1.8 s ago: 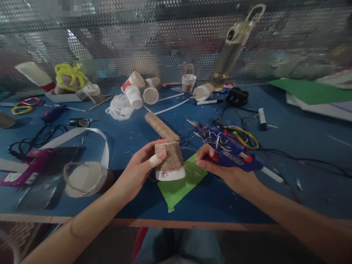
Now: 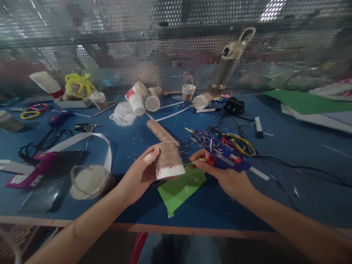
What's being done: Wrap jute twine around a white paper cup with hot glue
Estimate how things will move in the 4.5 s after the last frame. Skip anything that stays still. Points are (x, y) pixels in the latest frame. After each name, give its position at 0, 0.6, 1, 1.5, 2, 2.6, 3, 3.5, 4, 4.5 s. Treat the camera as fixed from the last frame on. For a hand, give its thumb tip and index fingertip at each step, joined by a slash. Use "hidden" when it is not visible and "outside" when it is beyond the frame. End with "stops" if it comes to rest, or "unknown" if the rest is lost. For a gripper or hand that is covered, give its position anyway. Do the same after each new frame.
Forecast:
twine-wrapped paper cup: (168, 161) (161, 162) (162, 163) (159, 158) stops
blue hot glue gun: (221, 153) (219, 156) (217, 161) (217, 167) (221, 171) (217, 185) (218, 186) (216, 185) (214, 188) (213, 184)
left hand: (160, 148)/(170, 146) (158, 151)/(165, 144) (156, 149)/(166, 145) (151, 147)/(161, 142) (150, 146)/(161, 141) (149, 143)/(160, 140) (149, 144)/(160, 141) (150, 145)/(160, 141) (155, 150)/(160, 143) (153, 148)/(158, 144)
right hand: (194, 160)/(193, 162) (194, 167)/(204, 166) (193, 172)/(202, 168) (198, 179)/(206, 171) (201, 178)/(206, 177) (202, 192)/(204, 186) (204, 193)/(207, 190) (198, 191)/(207, 189) (200, 188)/(214, 186) (201, 186)/(215, 185)

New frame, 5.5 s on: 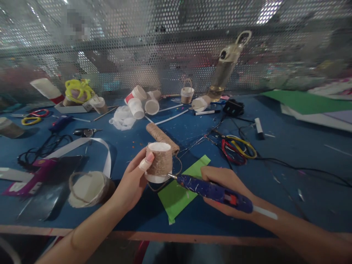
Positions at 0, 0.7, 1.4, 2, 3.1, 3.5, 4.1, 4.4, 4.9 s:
twine-wrapped paper cup: (159, 162) (161, 162) (163, 157) (166, 160) (171, 165) (169, 161) (165, 165) (161, 159) (160, 157)
blue hot glue gun: (214, 191) (211, 159) (222, 161) (230, 158) (217, 158) (218, 153) (221, 157) (220, 161) (220, 164)
left hand: (151, 152)/(158, 145) (152, 148)/(161, 146) (156, 145)/(164, 142) (158, 148)/(165, 145) (161, 150)/(172, 149) (158, 147)/(167, 145) (157, 148)/(168, 143) (151, 145)/(162, 141) (150, 144)/(161, 141)
right hand: (202, 192)/(216, 191) (186, 176)/(187, 157) (194, 174)/(200, 172) (198, 167)/(205, 167) (192, 168)/(198, 164) (193, 163)/(195, 165) (195, 168)/(203, 167) (197, 173)/(207, 171) (195, 174)/(203, 170)

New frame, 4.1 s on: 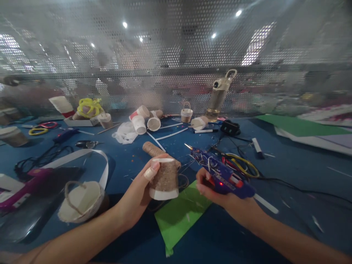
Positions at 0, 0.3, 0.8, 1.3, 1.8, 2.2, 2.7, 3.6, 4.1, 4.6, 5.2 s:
twine-wrapped paper cup: (164, 179) (160, 172) (159, 171) (157, 169) (155, 168) (158, 170) (157, 170) (158, 170) (157, 170) (164, 174) (169, 178)
blue hot glue gun: (222, 172) (221, 177) (222, 181) (216, 196) (213, 193) (217, 201) (218, 198) (218, 201) (216, 195) (223, 183) (224, 188)
left hand: (158, 159)/(168, 157) (152, 157)/(162, 155) (151, 155)/(162, 155) (146, 152)/(161, 154) (144, 152)/(155, 152) (151, 157)/(159, 152) (147, 155)/(158, 152) (148, 157)/(158, 153) (147, 158)/(154, 151) (154, 158)/(167, 158) (160, 162)/(171, 160)
right hand: (196, 184)/(204, 183) (197, 190)/(208, 187) (196, 191)/(204, 187) (196, 204)/(204, 203) (196, 199)/(202, 202) (202, 202)/(214, 205) (205, 200)/(217, 203) (204, 204)/(218, 207) (205, 199)/(217, 203) (196, 193)/(202, 186) (194, 195)/(201, 193)

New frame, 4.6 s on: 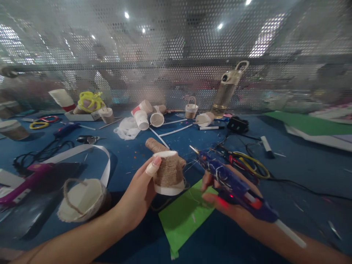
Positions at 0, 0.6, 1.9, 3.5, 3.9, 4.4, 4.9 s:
twine-wrapped paper cup: (168, 173) (174, 177) (180, 183) (164, 172) (161, 168) stops
blue hot glue gun: (234, 184) (235, 190) (227, 178) (235, 196) (238, 194) (228, 202) (228, 210)
left hand: (159, 156)/(172, 155) (165, 160)/(175, 158) (169, 162)/(181, 162) (153, 151)/(169, 154) (155, 154)/(163, 150) (154, 154)/(164, 151) (159, 157)/(165, 152)
right hand: (203, 194)/(211, 187) (201, 196)/(209, 194) (198, 188)/(206, 187) (207, 196)/(213, 197) (212, 188)/(222, 195) (210, 203)/(223, 206) (211, 209)/(225, 212)

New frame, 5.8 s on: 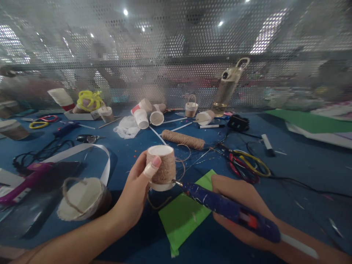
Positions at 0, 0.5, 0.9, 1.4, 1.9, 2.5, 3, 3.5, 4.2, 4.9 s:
twine-wrapped paper cup: (161, 167) (161, 168) (160, 169) (160, 168) (174, 177) (174, 179) (171, 174) (170, 173) (173, 176) (179, 180)
blue hot glue gun: (229, 209) (227, 206) (227, 205) (226, 200) (238, 187) (229, 197) (229, 190) (240, 197) (236, 188) (232, 180)
left hand: (158, 155)/(164, 151) (154, 156)/(162, 151) (153, 153)/(162, 151) (153, 151)/(162, 152) (166, 157)/(178, 160) (168, 160)/(179, 161) (166, 159)/(172, 161) (168, 159)/(169, 158) (168, 160)/(169, 164) (171, 161)/(175, 166)
right hand: (211, 207)/(226, 210) (212, 206)/(227, 210) (212, 206)/(224, 210) (214, 202)/(226, 207) (202, 188)/(205, 173) (203, 198)/(203, 194) (199, 191)/(202, 189) (205, 190)/(210, 188) (205, 186)/(209, 185) (201, 185)/(207, 183)

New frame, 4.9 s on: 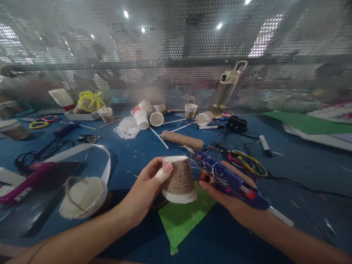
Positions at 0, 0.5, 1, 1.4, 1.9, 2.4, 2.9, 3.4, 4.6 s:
twine-wrapped paper cup: (178, 179) (181, 179) (173, 170) (165, 167) (163, 164) (163, 163) (162, 163) (166, 165) (165, 165)
blue hot glue gun: (230, 180) (231, 185) (233, 190) (235, 195) (231, 199) (229, 201) (229, 202) (228, 209) (229, 209)
left hand: (170, 161)/(174, 166) (174, 163)/(184, 160) (164, 156)/(175, 153) (153, 153)/(167, 149) (152, 153)/(164, 146) (154, 154)/(163, 146) (153, 154)/(162, 147) (156, 154)/(161, 142) (157, 155)/(167, 148)

